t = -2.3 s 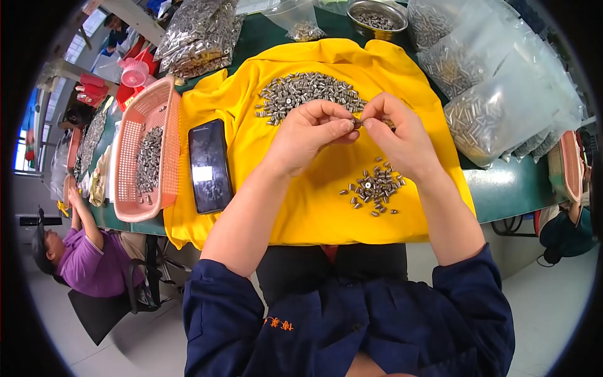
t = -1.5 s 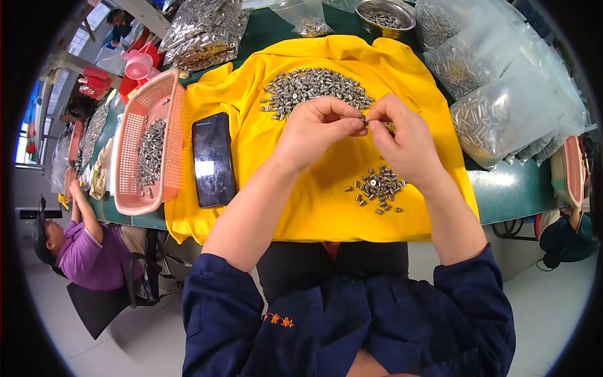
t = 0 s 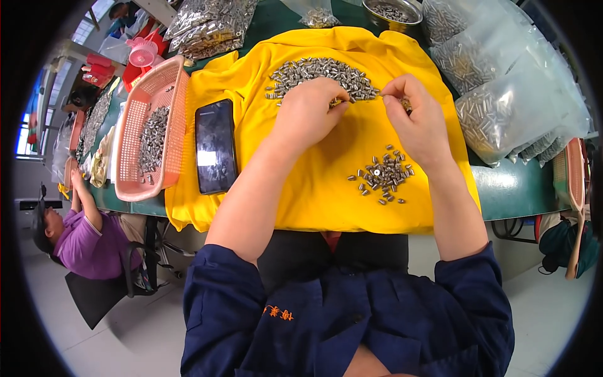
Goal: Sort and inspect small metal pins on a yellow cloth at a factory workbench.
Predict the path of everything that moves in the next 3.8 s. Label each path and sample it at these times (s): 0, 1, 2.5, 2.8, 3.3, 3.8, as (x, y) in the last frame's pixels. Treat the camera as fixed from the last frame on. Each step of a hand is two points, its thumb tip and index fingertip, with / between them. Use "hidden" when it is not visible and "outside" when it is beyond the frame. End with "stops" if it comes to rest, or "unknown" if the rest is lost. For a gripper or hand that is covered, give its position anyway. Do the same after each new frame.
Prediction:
small brass gauge tool: (402, 102) (399, 108) (397, 109) (397, 108) (392, 114) (407, 104)
small silver metal pin: (351, 101) (377, 109) (359, 99) (366, 105) (370, 110) (353, 103)
left hand: (343, 107)/(344, 100) (369, 114)/(370, 106) (352, 98)/(359, 90) (354, 101)/(361, 94) (362, 109)/(366, 102) (349, 106)/(354, 101)
right hand: (389, 98)/(388, 93) (386, 105)/(385, 103) (380, 105)/(379, 101) (380, 105)/(379, 101) (380, 112)/(381, 107) (392, 99)/(391, 93)

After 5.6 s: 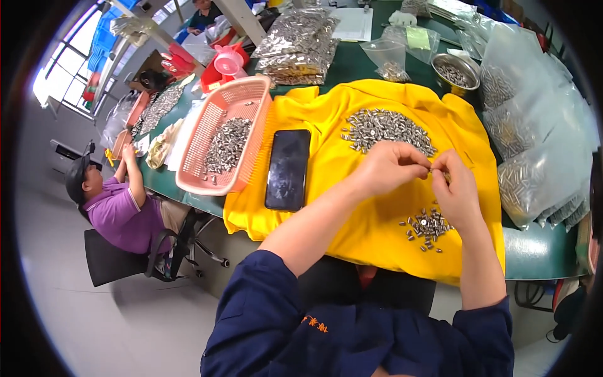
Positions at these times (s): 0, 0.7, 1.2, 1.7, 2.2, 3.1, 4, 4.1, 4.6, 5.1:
small brass gauge tool: (445, 175) (448, 165) (450, 168) (445, 170) (443, 172) (447, 172) (485, 232) (480, 235) hidden hidden
small silver metal pin: (429, 171) (425, 164) (422, 159) (426, 162) (424, 166) (424, 167) hidden hidden hidden hidden
left hand: (422, 170)/(425, 167) (407, 159)/(412, 154) (414, 157)/(418, 151) (419, 159)/(421, 155) (420, 161)/(424, 157) (415, 164)/(416, 159) (416, 160)/(417, 156) (449, 121)/(449, 114) (404, 113)/(405, 102) (396, 150)/(396, 145)
right hand: (436, 171)/(438, 167) (440, 162)/(441, 159) (436, 164)/(436, 162) (435, 166)/(437, 164) (434, 167)/(434, 163) (436, 168)/(436, 166) (478, 226)/(480, 222) (474, 230)/(478, 227) (484, 227)/(483, 225) (475, 182)/(472, 179)

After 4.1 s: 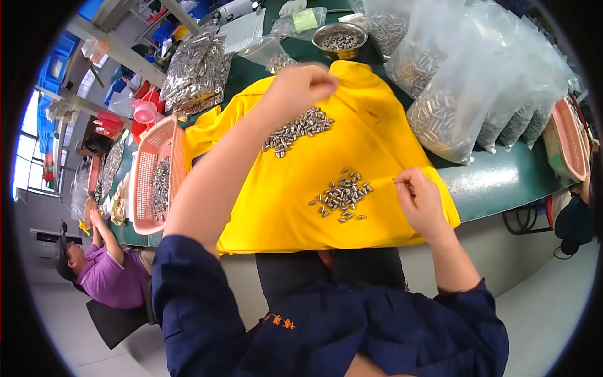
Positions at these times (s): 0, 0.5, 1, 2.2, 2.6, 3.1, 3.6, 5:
small brass gauge tool: (410, 188) hidden hidden (332, 120) (337, 120) (337, 127) (336, 131) (341, 130)
small silver metal pin: hidden hidden hidden hidden (303, 130) (313, 131) stops
left hand: (331, 88)/(333, 81) (294, 98)/(295, 87) (299, 136)/(298, 130) (285, 146)/(288, 142) (295, 136)/(298, 130) (303, 134)/(308, 124) (305, 139)/(311, 128) (310, 137)/(315, 131)
right hand: (402, 184)/(403, 180) (415, 177)/(413, 176) (363, 137)/(359, 136) (318, 119)/(318, 114) (321, 118)/(321, 113) (321, 130)/(322, 130) (322, 132)/(323, 131) (329, 131)/(329, 127)

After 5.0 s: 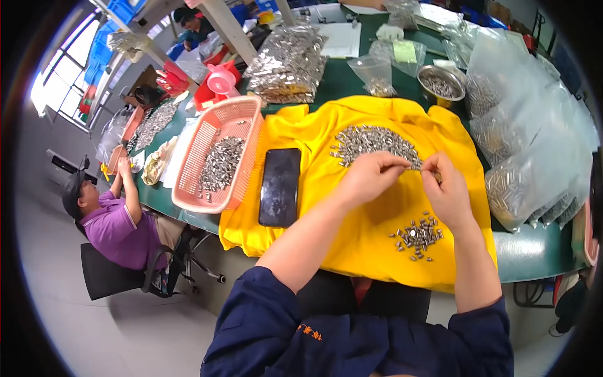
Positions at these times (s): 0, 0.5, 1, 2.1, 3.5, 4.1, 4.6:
small brass gauge tool: (436, 175) (432, 173) (427, 177) (429, 178) (422, 172) (429, 152) (427, 153)
left hand: (401, 171)/(405, 166) (399, 165)/(405, 160) (405, 170)/(408, 166) (402, 173)/(405, 167) (407, 171)/(410, 164) (392, 164)/(395, 162) (393, 161)/(397, 160)
right hand: (426, 172)/(427, 169) (420, 170)/(420, 168) (418, 174)/(420, 171) (419, 175)/(421, 172) (424, 171)/(422, 167) (434, 154)/(430, 151) (431, 155)/(427, 153)

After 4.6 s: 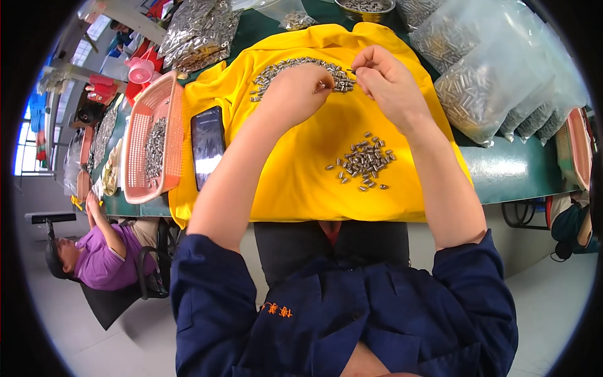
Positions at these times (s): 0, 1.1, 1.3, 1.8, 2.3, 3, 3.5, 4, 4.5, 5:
small brass gauge tool: (354, 71) (362, 95) (358, 89) (364, 91) (361, 97) (365, 74) (369, 76) (374, 78) (352, 79) (367, 92)
small silver metal pin: hidden (348, 98) (337, 94) (333, 89) (339, 97) hidden hidden hidden hidden hidden
small silver metal pin: hidden hidden hidden hidden hidden hidden hidden hidden (326, 84) (338, 99)
left hand: (323, 90)/(328, 89) (340, 101)/(342, 94) (329, 97)/(333, 89) (325, 91)/(330, 84) (330, 95)/(333, 90) (338, 129)/(347, 121) (305, 105)/(304, 98) (304, 109)/(308, 104) (321, 87)/(325, 80) (329, 98)/(335, 88)
right hand: (359, 72)/(355, 71) (354, 94)/(353, 91) (361, 90)/(360, 89) (352, 90)/(351, 89) (351, 96)/(350, 92) (369, 75)/(367, 74) (361, 76)/(362, 73) (361, 77)/(362, 75) (358, 79)/(358, 77) (352, 94)/(350, 92)

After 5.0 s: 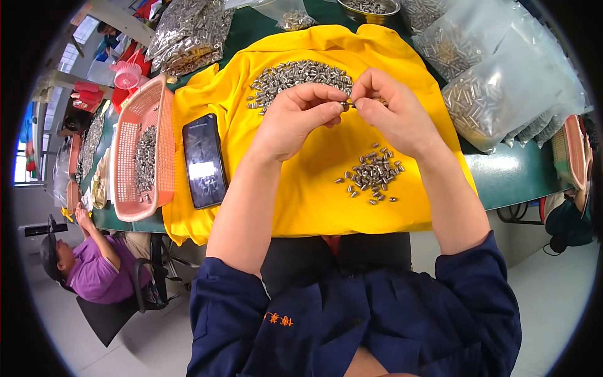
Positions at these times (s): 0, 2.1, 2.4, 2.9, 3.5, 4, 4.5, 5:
small brass gauge tool: (377, 101) (372, 102) (370, 102) (375, 72) (386, 81) (382, 92) (376, 103) (372, 105)
small silver metal pin: hidden hidden hidden hidden (298, 122) (335, 90) (349, 105) (343, 101)
left hand: (335, 106)/(341, 95) (333, 100)/(338, 92) (337, 100)/(339, 95) (342, 134)/(346, 118) (290, 126)/(288, 118) (332, 96)/(335, 84) (339, 104)/(343, 95) (332, 102)/(333, 92)
right hand: (361, 103)/(358, 100) (358, 99)/(358, 98) (357, 100)/(357, 98) (379, 73)/(376, 71) (371, 79)/(369, 77) (366, 91)/(364, 89) (362, 102)/(360, 98) (362, 101)/(362, 96)

